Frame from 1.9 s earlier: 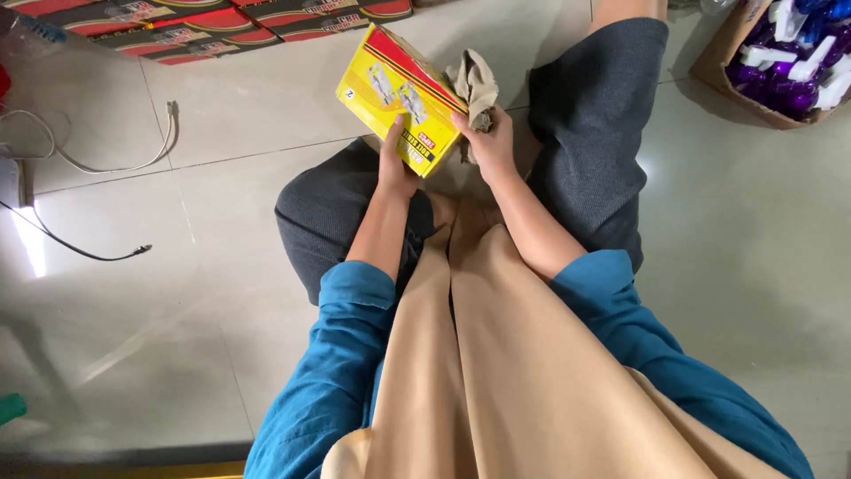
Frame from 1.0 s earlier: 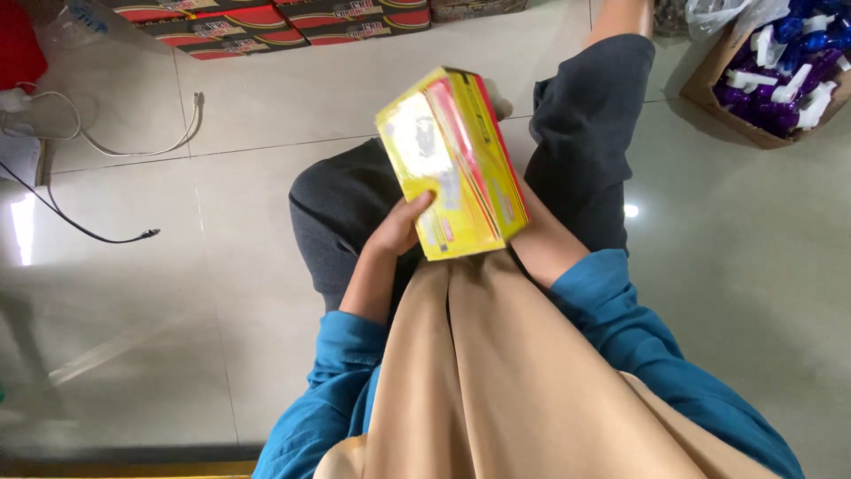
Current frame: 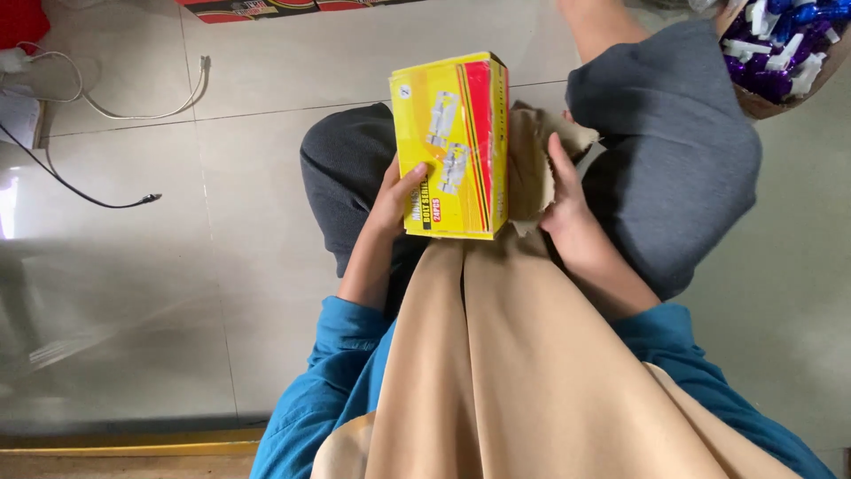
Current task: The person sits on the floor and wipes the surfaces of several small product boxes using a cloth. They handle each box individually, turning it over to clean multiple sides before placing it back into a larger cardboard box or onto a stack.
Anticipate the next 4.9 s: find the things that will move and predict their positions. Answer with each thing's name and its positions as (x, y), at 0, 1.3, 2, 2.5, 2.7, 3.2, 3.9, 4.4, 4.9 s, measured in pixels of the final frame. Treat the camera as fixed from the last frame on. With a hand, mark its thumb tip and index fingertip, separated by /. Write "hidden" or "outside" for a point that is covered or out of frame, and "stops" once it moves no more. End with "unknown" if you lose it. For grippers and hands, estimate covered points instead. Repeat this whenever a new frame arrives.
yellow bolt box: (449, 146) (557, 171) (532, 155) (506, 105) (521, 37) outside outside outside outside
beige wiping cloth: (537, 162) (630, 173) (600, 156) (572, 100) (581, 56) outside outside outside outside
left hand: (427, 167)/(434, 150) (513, 231)/(484, 164) (407, 181)/(394, 125) (337, 128)/(319, 103) (398, 111)/(390, 84) outside/(543, 3) outside outside outside
right hand: (547, 128)/(506, 131) (566, 180)/(567, 151) (540, 159)/(544, 142) (519, 82)/(522, 89) (537, 8)/(536, 35) outside outside outside outside

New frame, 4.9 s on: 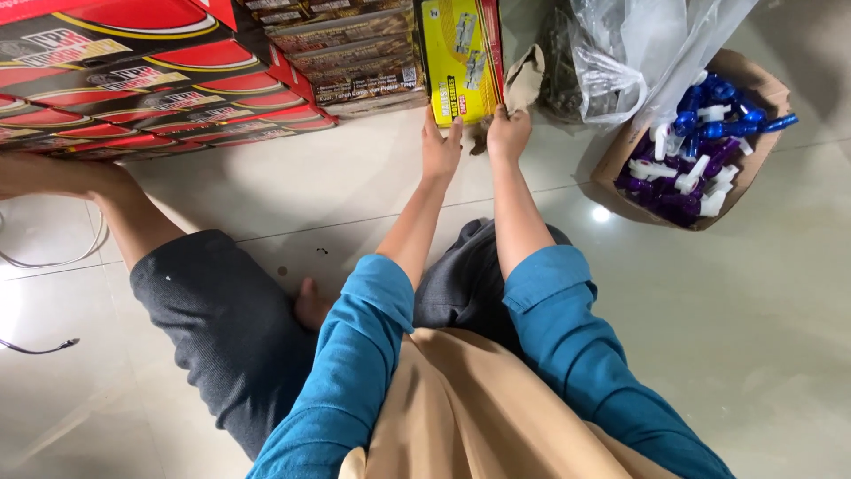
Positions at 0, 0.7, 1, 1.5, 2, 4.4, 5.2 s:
yellow bolt box: (460, 59) (484, 90) (476, 119) (494, 92) (495, 69) stops
beige wiping cloth: (523, 84) (518, 126) (471, 177) (482, 152) (501, 102) (333, 92) (470, 206)
red and black handle set box: (113, 8) (113, 8) (113, 8) (113, 8) (113, 8) (188, 93) (388, 225)
left hand: (458, 117)/(428, 108) (437, 134)/(424, 106) (418, 131)/(408, 116) (448, 127)/(426, 96) (471, 147)/(467, 92) (89, 135)/(95, 111) (361, 278)/(353, 262)
right hand: (501, 102)/(516, 108) (499, 127)/(511, 131) (464, 155)/(479, 165) (481, 129)/(481, 141) (472, 107)/(491, 100) (321, 34)/(330, 29) (435, 210)/(446, 211)

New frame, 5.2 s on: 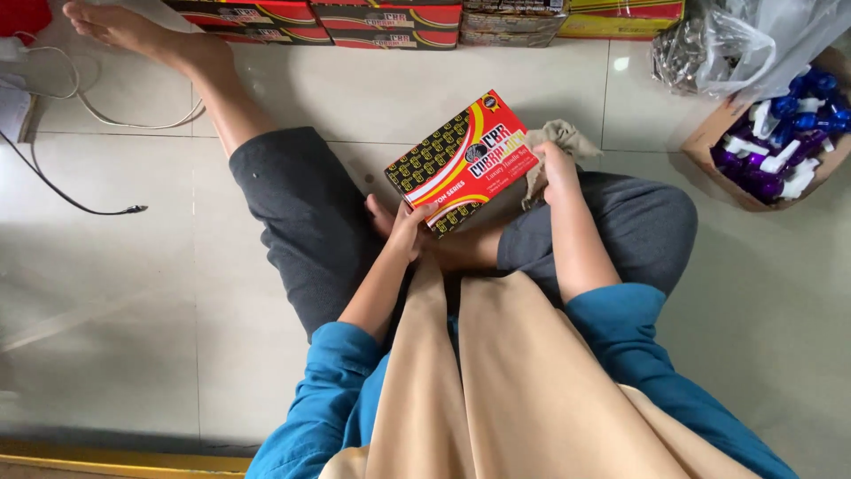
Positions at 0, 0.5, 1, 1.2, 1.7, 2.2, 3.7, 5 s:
beige wiping cloth: (558, 149) (443, 169) (521, 110) (421, 162) (462, 162) (537, 115) (529, 157) (441, 102)
red and black handle set box: (461, 162) (476, 159) (464, 166) (478, 154) (469, 158) (468, 158) (433, 157) (434, 205)
left hand: (435, 201)/(422, 190) (413, 171)/(428, 173) (407, 178)/(426, 176) (405, 174)/(426, 173) (411, 168)/(413, 173) (432, 187)/(423, 179) (382, 212)/(384, 187) (400, 203)/(396, 193)
right hand: (526, 145)/(529, 154) (430, 196)/(424, 159) (496, 129)/(496, 91) (425, 203)/(399, 168) (456, 201)/(445, 162) (510, 120)/(533, 128) (520, 167)/(500, 167) (434, 154)/(444, 105)

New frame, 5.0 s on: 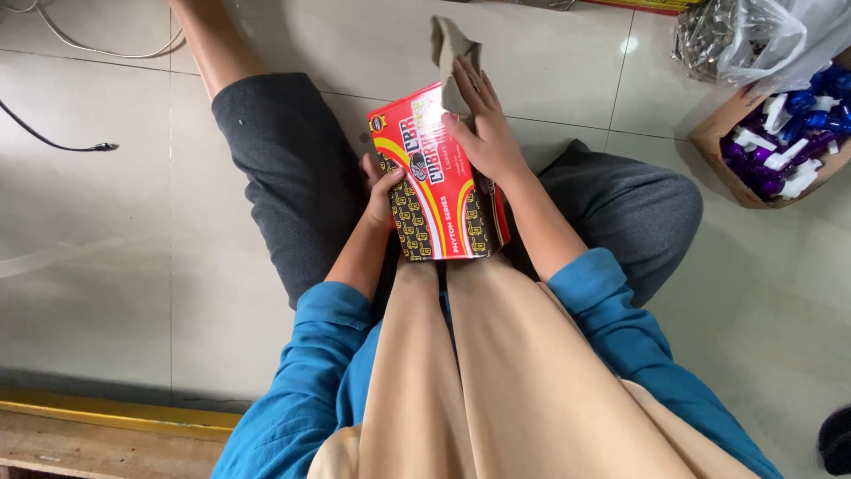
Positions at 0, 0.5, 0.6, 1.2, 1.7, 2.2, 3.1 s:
beige wiping cloth: (455, 64) (481, 196) (473, 160) (488, 179) (531, 134) (557, 71) (492, 192)
red and black handle set box: (432, 176) (422, 162) (428, 166) (405, 144) (423, 135) (472, 151) (463, 108)
left hand: (399, 170)/(395, 159) (397, 159)/(375, 144) (406, 158)/(368, 145) (372, 151)/(391, 145) (384, 177)/(394, 146) (419, 183)/(423, 166) (425, 183)/(425, 160)
right hand: (442, 120)/(457, 67) (479, 250)/(477, 187) (463, 210)/(471, 147) (486, 211)/(486, 176) (472, 162)/(495, 143) (519, 114)/(528, 102) (422, 161)/(459, 179)

